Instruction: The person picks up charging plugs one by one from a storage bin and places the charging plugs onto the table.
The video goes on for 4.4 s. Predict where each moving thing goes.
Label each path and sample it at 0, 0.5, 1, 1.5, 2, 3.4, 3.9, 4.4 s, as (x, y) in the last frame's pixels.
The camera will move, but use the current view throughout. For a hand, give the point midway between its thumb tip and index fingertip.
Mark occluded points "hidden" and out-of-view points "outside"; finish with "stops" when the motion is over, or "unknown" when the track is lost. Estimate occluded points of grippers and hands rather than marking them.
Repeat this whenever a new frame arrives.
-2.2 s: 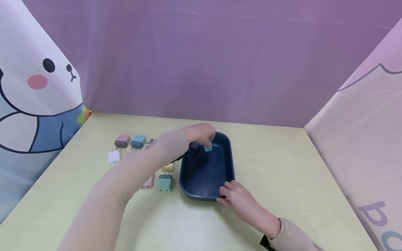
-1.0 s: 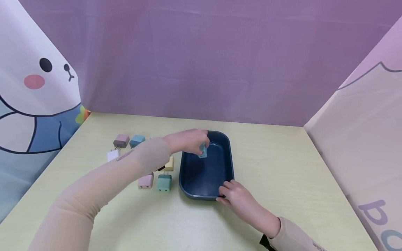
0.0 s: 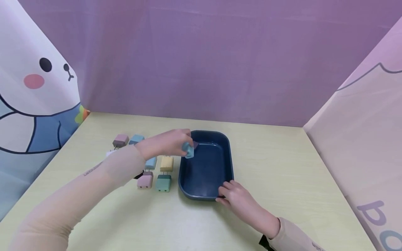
teal charging plug: (188, 151) (178, 151) (167, 154) (157, 158) (148, 162) (130, 173) (129, 177) (128, 177)
left hand: (188, 151) (178, 153) (167, 156) (156, 160) (147, 163) (130, 175) (129, 177) (128, 178)

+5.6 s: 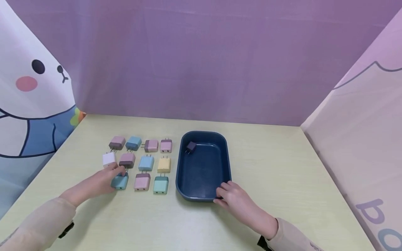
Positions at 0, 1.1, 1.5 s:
left hand: (118, 183) (128, 169) unknown

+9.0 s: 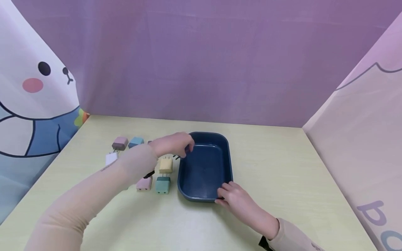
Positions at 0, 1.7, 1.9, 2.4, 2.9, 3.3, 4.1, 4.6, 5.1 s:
dark purple charging plug: (182, 151) (150, 150) (145, 151) (133, 152) (122, 155) (115, 160) (110, 167) (107, 172) (107, 177)
left hand: (187, 154) (152, 155) (147, 154) (135, 155) (125, 159) (118, 162) (113, 169) (109, 174) (109, 177)

